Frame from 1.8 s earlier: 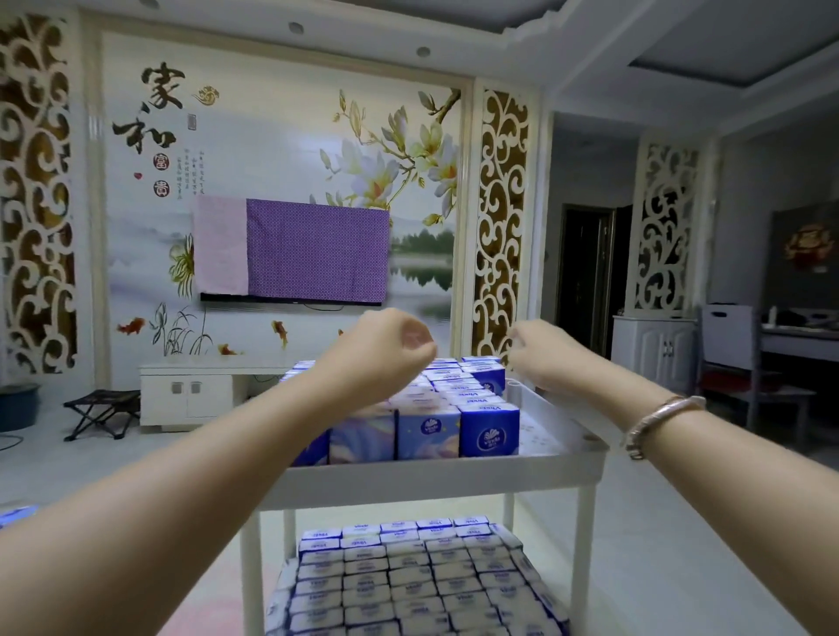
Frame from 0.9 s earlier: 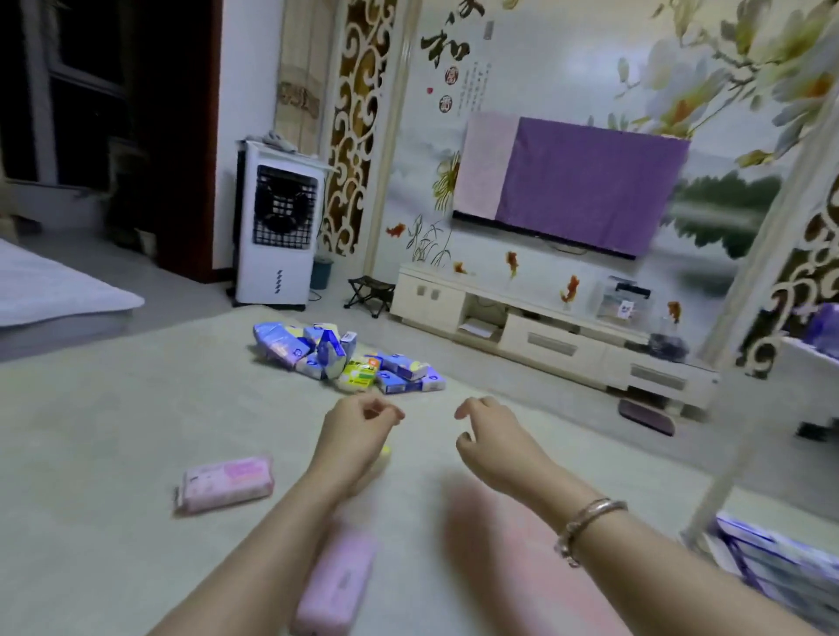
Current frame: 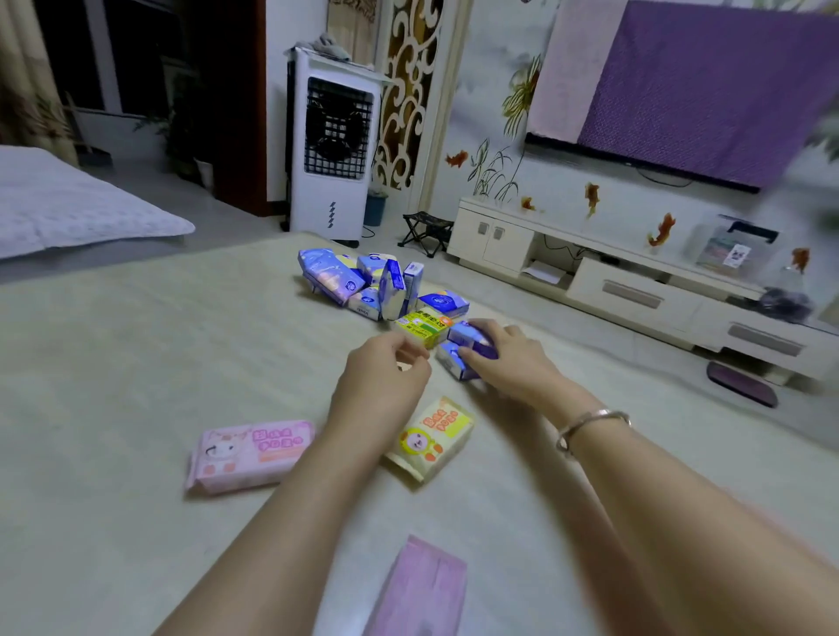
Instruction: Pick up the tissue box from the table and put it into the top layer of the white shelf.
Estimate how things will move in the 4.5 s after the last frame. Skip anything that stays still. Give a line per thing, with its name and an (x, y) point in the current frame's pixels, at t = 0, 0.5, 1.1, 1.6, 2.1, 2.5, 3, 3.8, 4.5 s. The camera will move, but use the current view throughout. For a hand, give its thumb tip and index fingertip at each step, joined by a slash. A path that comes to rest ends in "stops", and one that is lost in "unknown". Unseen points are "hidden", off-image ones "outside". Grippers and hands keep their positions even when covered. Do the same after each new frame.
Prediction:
light blue pocket tissue packs: (455, 361) (478, 427) (485, 416) (464, 366) (656, 516) hidden hidden hidden hidden
blue and white pocket tissue pack: (472, 338) (521, 393) (510, 392) (510, 418) outside hidden hidden hidden hidden
left hand: (422, 356)/(428, 351) (491, 435)/(459, 402) (492, 447)/(480, 397) (489, 377)/(445, 357) (650, 462)/(654, 523) unknown
right hand: (460, 345)/(467, 321) (502, 414)/(520, 362) (531, 426)/(529, 363) (498, 442)/(516, 431) outside/(656, 575) unknown

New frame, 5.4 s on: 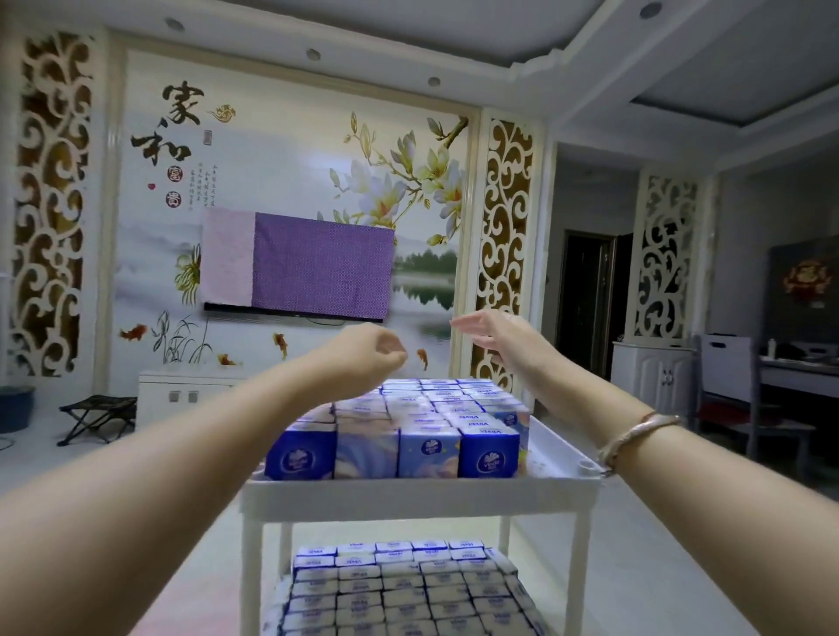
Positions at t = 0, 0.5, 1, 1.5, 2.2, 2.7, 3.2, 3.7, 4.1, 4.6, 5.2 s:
light blue and pink tissue pack: outside outside outside outside outside (26, 424) (287, 370) (465, 367) (495, 367) (554, 415) (529, 439)
dark blue pocket tissue pack: outside outside outside outside outside (106, 371) (327, 318) (470, 330) (489, 336) (566, 379) (531, 453)
blue and yellow pocket tissue pack: outside outside outside outside outside (154, 434) (374, 399) (534, 367) hidden hidden hidden
left hand: (407, 350)/(408, 356) outside outside outside outside (36, 441)/(21, 387) (310, 319)/(324, 321) (447, 341)/(466, 348) (465, 338)/(487, 350) (486, 374)/(485, 373) (478, 407)/(467, 433)
right hand: (475, 312)/(449, 319) outside outside outside outside (78, 356)/(172, 355) (275, 307)/(339, 333) (534, 328)/(532, 342) (494, 310)/(486, 331) (568, 380)/(543, 353) (503, 441)/(479, 395)

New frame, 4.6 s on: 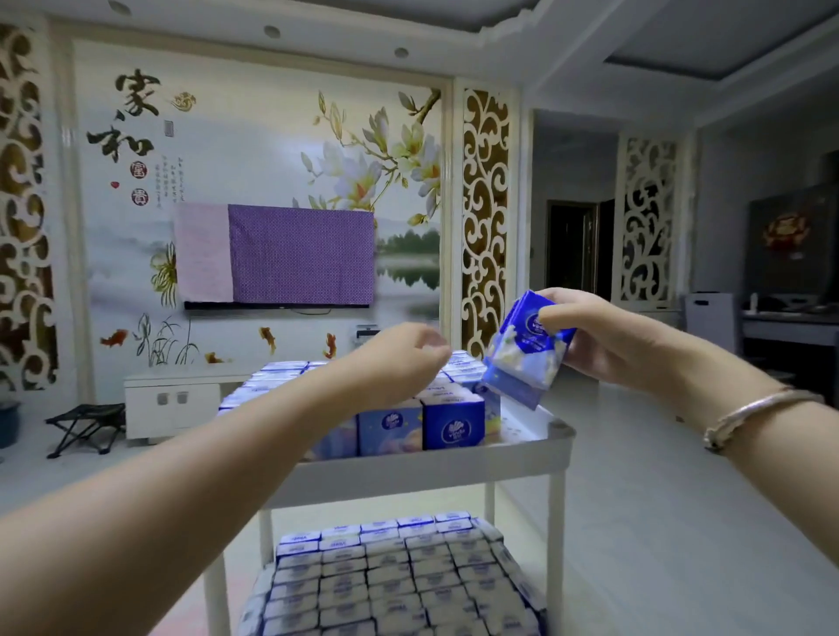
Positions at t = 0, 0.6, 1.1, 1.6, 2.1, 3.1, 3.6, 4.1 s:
light blue and pink tissue pack: (519, 378) (499, 406) hidden hidden hidden hidden hidden hidden
dark blue pocket tissue pack: (530, 340) (502, 420) hidden hidden hidden hidden hidden hidden
left hand: (449, 343)/(451, 342) (444, 377)/(435, 405) (184, 347)/(215, 346) outside outside outside outside outside
right hand: (530, 340)/(508, 316) (472, 409)/(448, 365) (284, 381)/(261, 333) outside outside outside outside outside

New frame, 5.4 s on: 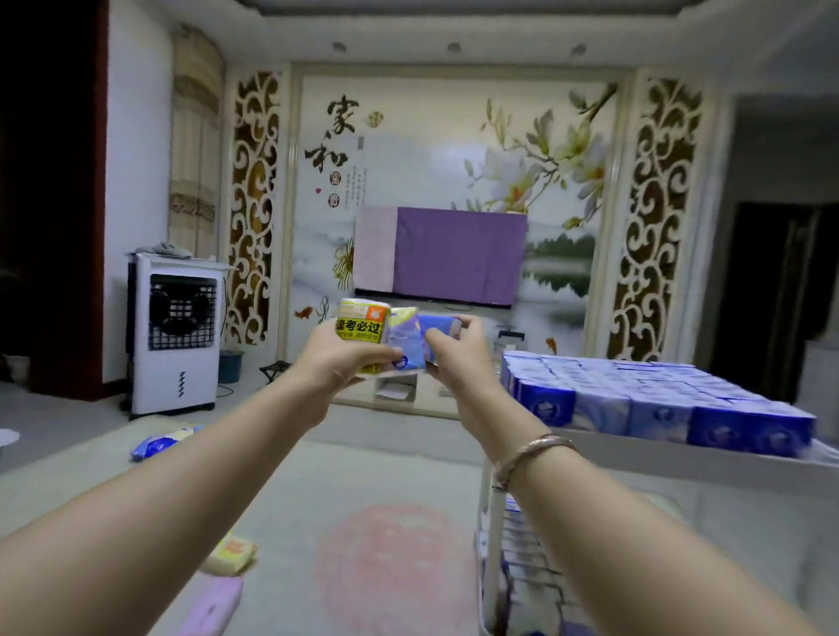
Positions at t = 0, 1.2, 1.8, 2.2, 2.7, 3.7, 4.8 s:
yellow-green pocket tissue pack: (362, 328) (679, 338) (693, 339) (728, 343) (723, 350) outside (797, 405)
pastel blue pocket tissue pack: (405, 340) (705, 359) (721, 361) (785, 352) (744, 389) hidden hidden
blue pocket tissue pack: (439, 332) (748, 376) (742, 386) hidden hidden hidden hidden
left hand: (404, 360)/(391, 340) (707, 369)/(693, 357) (723, 371)/(710, 358) (769, 371)/(741, 360) (759, 380)/(726, 369) (813, 436)/(776, 390) (414, 374)/(415, 363)
right hand: (426, 335)/(438, 324) (756, 362)/(759, 364) (749, 341)/(735, 360) (819, 330)/(828, 331) (744, 374)/(753, 386) outside (483, 340)/(474, 334)

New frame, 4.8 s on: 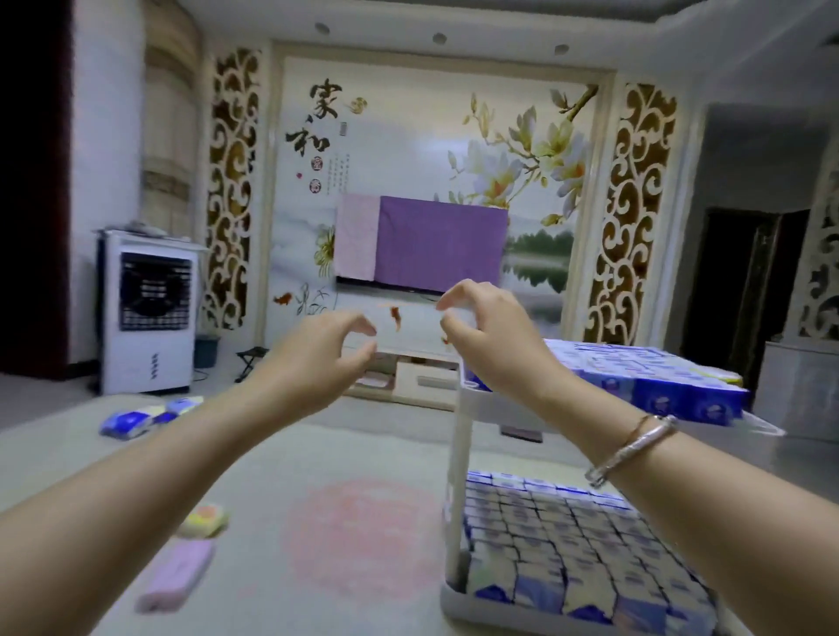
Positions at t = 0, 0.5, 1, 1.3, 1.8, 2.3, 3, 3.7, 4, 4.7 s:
blue and peach pocket tissue packs: (127, 424) (127, 424) (122, 421) (130, 431) (139, 434) (325, 369) (511, 360) (513, 361) (511, 374) (503, 373)
dark blue and yellow pocket tissue packs: (180, 409) (180, 409) (180, 409) (170, 418) (207, 444) (378, 343) (571, 353) (554, 368) (555, 379) (555, 381)
left hand: (378, 340)/(380, 332) (45, 481)/(64, 472) (133, 429)/(129, 402) (145, 434)/(137, 426) (159, 435)/(150, 423) (351, 360)/(349, 362) (517, 359)/(503, 353) (527, 350)/(523, 349) (523, 369)/(526, 347) (262, 364)/(271, 351)
right hand: (444, 309)/(437, 304) (166, 461)/(166, 457) (171, 428)/(178, 400) (159, 423)/(164, 407) (210, 450)/(193, 443) (380, 354)/(375, 344) (572, 352)/(563, 337) (558, 362)/(546, 333) (556, 374)/(534, 348) (310, 363)/(304, 328)

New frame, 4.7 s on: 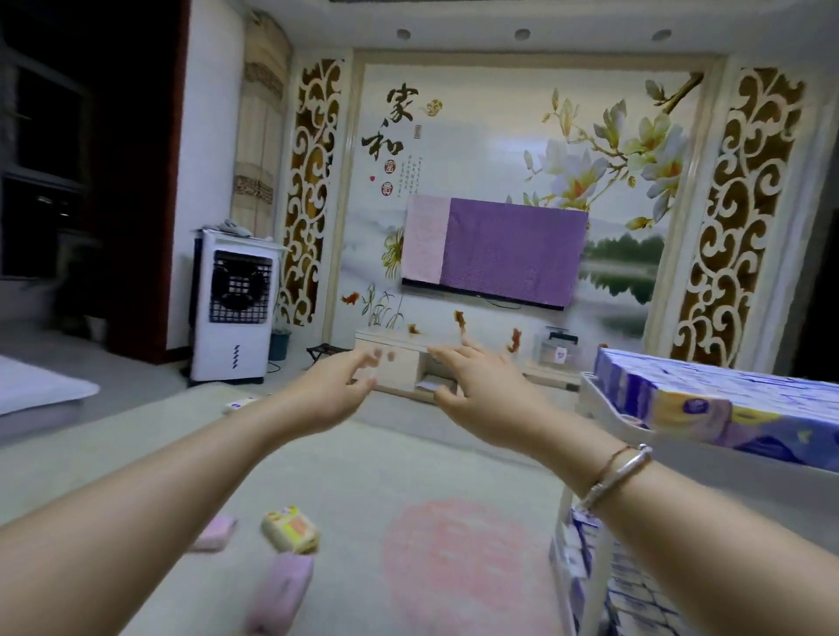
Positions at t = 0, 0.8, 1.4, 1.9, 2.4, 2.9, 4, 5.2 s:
blue and orange pocket tissue pack: hidden (271, 445) (275, 450) (318, 445) (466, 326) (790, 315) (796, 350) outside
cream and blue pocket tissue pack: (241, 405) (249, 406) (282, 429) (312, 434) (458, 311) (781, 300) (791, 333) outside
cream and blue pocket tissue pack: (276, 401) (274, 402) (313, 431) (362, 426) (513, 320) outside outside outside
left hand: (377, 374)/(382, 360) (254, 413)/(258, 399) (269, 433)/(287, 434) (318, 444)/(321, 440) (470, 328)/(468, 318) (799, 319)/(795, 308) (818, 349)/(805, 342) outside
right hand: (435, 378)/(424, 338) (274, 406)/(270, 395) (319, 441)/(308, 442) (377, 437)/(366, 438) (512, 307)/(517, 311) outside outside/(835, 369) outside

